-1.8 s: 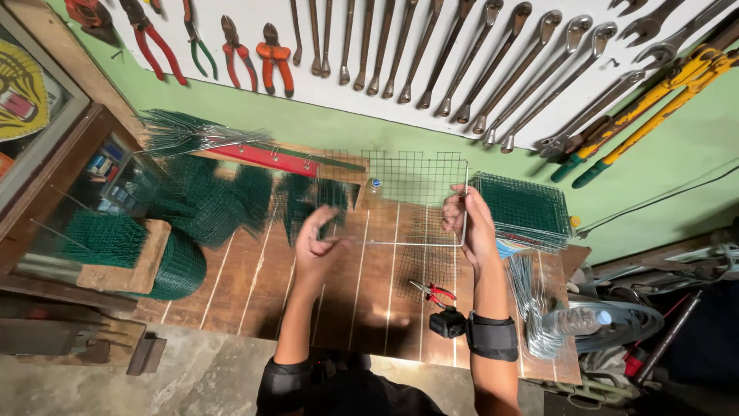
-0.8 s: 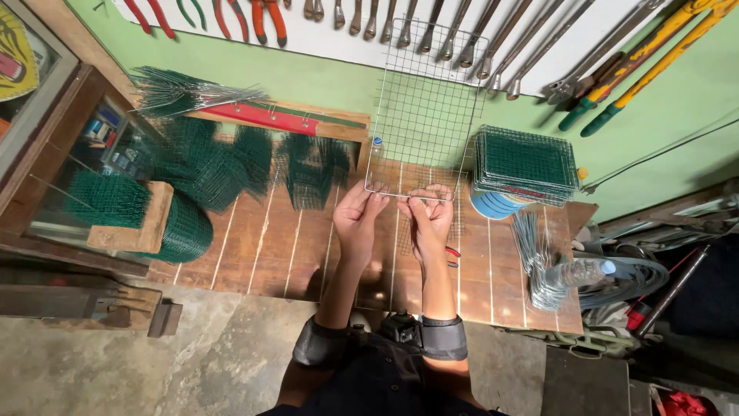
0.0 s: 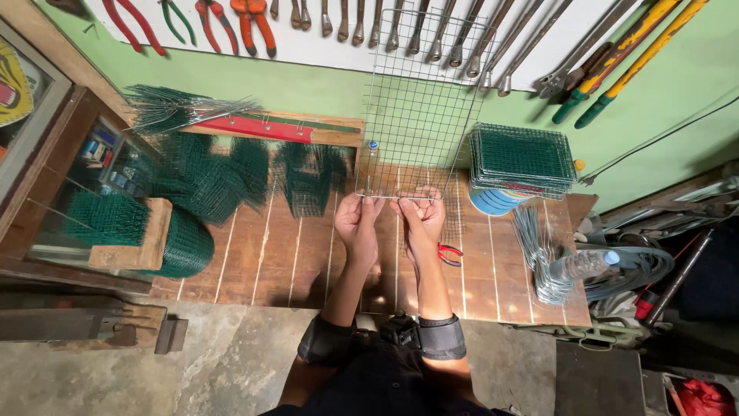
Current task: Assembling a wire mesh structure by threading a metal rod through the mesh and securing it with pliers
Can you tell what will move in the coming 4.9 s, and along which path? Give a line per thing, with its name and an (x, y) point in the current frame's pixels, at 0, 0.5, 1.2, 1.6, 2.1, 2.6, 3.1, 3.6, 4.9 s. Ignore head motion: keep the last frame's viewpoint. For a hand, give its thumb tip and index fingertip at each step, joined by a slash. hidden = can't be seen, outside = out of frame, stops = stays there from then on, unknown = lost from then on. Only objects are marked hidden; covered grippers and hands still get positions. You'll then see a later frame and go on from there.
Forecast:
wire mesh panel with metal rod frame: (418, 113) (395, 124) (403, 118) (406, 117) (397, 112) (395, 116) (380, 114) (382, 119) (411, 205)
left hand: (368, 199)/(368, 192) (358, 199)/(355, 192) (359, 200)/(354, 190) (360, 201)/(354, 191) (362, 200)/(355, 194) (360, 202)/(353, 195) (355, 201)/(347, 195) (356, 201)/(349, 196) (331, 191)/(333, 175)
right hand: (405, 200)/(421, 184) (394, 200)/(409, 185) (396, 202)/(412, 188) (397, 202)/(413, 188) (414, 195)/(416, 185) (414, 200)/(423, 189) (415, 198)/(419, 189) (415, 198)/(424, 187) (450, 206)/(465, 184)

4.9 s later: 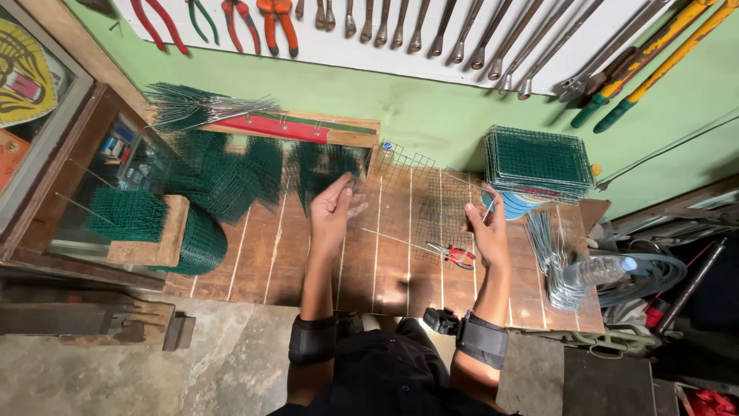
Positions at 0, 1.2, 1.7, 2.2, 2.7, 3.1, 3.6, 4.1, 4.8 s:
left hand: (349, 190)/(351, 175) (360, 197)/(371, 189) (362, 203)/(372, 193) (364, 202)/(371, 193) (361, 203)/(367, 194) (362, 203)/(367, 192) (366, 204)/(371, 195) (361, 202)/(365, 192) (358, 201)/(361, 190)
right hand: (467, 207)/(483, 185) (482, 198)/(511, 192) (487, 201)/(509, 197) (490, 203)/(513, 202) (487, 203)/(510, 201) (486, 204)/(508, 201) (490, 204)/(513, 202) (494, 212)/(513, 192) (485, 212)/(508, 186)

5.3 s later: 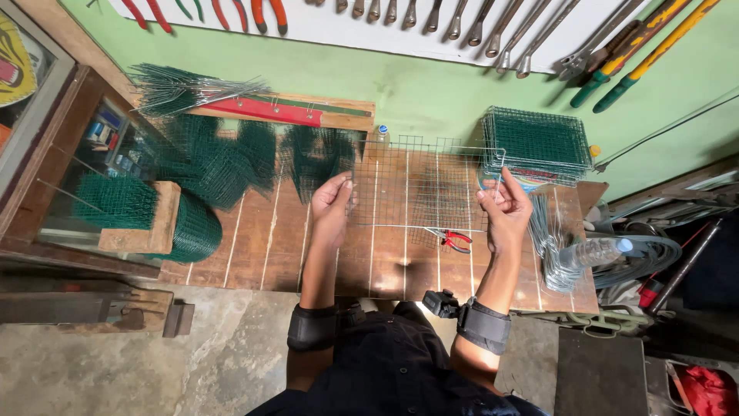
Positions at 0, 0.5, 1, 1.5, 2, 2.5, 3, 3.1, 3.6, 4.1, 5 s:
wire mesh panel with metal rod frame: (423, 187) (397, 182) (369, 168) (424, 115) (445, 104) (452, 91) (458, 95) (457, 96) (455, 104) (453, 107) (446, 103)
left hand: (349, 184)/(352, 174) (316, 178)/(320, 166) (300, 193)/(313, 152) (402, 195)/(384, 164) (411, 182)/(399, 160) (436, 176)/(414, 147) (438, 176)/(418, 148) (439, 177)/(419, 150) (434, 183)/(416, 158) (432, 185)/(414, 161) (443, 194)/(409, 157)
right hand: (480, 194)/(503, 167) (475, 190)/(476, 174) (443, 200)/(444, 180) (431, 201)/(442, 188) (462, 185)/(465, 170) (467, 176)/(474, 161) (468, 179)/(476, 165) (467, 180)/(475, 166) (462, 185)/(470, 171) (460, 187)/(468, 174) (460, 184)/(468, 167)

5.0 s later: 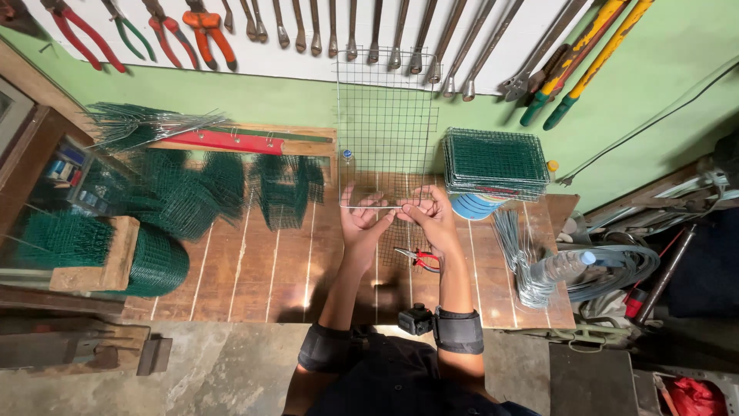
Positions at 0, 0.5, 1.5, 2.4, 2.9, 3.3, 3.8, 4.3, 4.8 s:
wire mesh panel with metal rod frame: (386, 129) (381, 127) (373, 123) (375, 125) (374, 130) (358, 133) (377, 132) (374, 133) (323, 137)
left hand: (390, 217)/(356, 183) (386, 215)/(341, 184) (380, 210)/(336, 187) (380, 210)/(379, 194) (381, 213)/(374, 191) (371, 213)/(361, 192) (385, 214)/(377, 194) (379, 215)/(372, 197) (346, 215)/(334, 195)
right hand: (407, 206)/(414, 190) (406, 205)/(410, 187) (400, 208)/(406, 185) (402, 207)/(408, 187) (407, 211)/(413, 186) (417, 218)/(420, 198) (398, 213)/(411, 194) (393, 213)/(404, 189) (403, 277)/(409, 257)

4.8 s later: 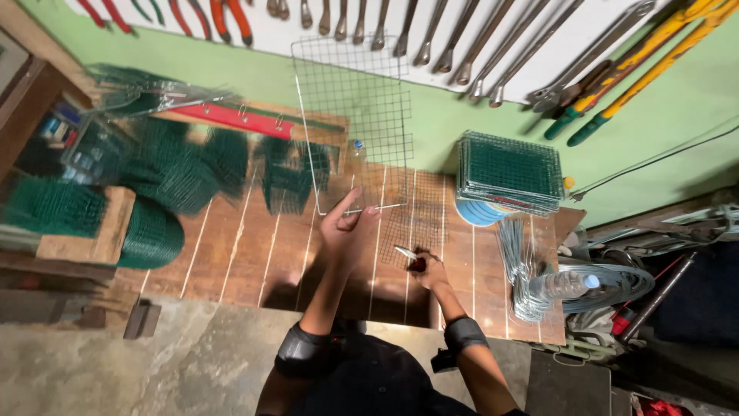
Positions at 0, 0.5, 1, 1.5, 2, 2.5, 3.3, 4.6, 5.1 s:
wire mesh panel with metal rod frame: (356, 127) (331, 124) (312, 117) (319, 102) (329, 109) (330, 112) (348, 127) (380, 156) (342, 125)
red-handled long-nose pliers: (416, 258) (413, 255) (417, 226) (375, 223) (365, 228) (367, 227) (363, 227) (398, 230) (375, 241)
left hand: (371, 211)/(360, 188) (348, 213)/(340, 190) (332, 203)/(322, 179) (341, 198)/(331, 174) (353, 210)/(342, 187) (357, 211)/(346, 187) (355, 213)/(348, 195) (362, 222)/(361, 198) (359, 222)/(352, 198)
right hand: (411, 273)/(419, 254) (411, 258)/(420, 253) (419, 231)/(417, 231) (386, 227)/(377, 215) (368, 231)/(362, 222) (372, 231)/(364, 221) (370, 231)/(365, 245) (382, 237)/(387, 219) (375, 235)/(376, 220)

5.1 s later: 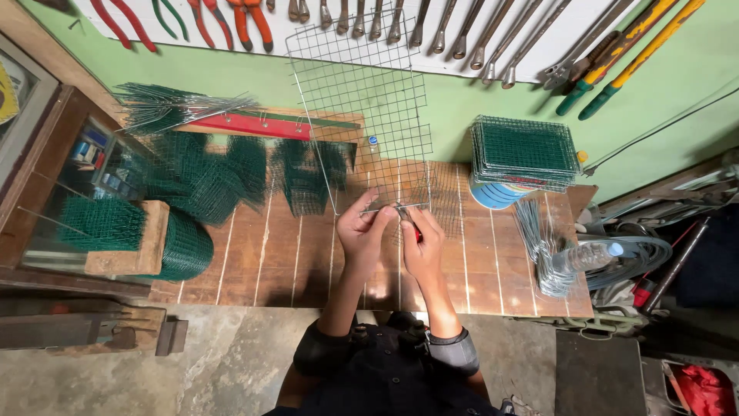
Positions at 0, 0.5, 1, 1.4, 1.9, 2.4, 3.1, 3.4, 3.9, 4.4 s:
wire mesh panel with metal rod frame: (365, 118) (354, 119) (348, 121) (347, 115) (347, 116) (356, 114) (353, 111) (351, 114) (340, 113) (358, 115)
red-handled long-nose pliers: (410, 224) (399, 222) (403, 225) (400, 221) (397, 223) (402, 232) (400, 231) (402, 221) (401, 216) (400, 211)
right hand: (404, 222)/(404, 207) (397, 225)/(395, 211) (398, 225)/(399, 208) (398, 227)/(397, 206) (397, 226)/(394, 207) (405, 227)/(396, 208) (401, 229)/(393, 209) (402, 227)/(399, 209) (401, 222)/(395, 206) (401, 221)/(389, 223)

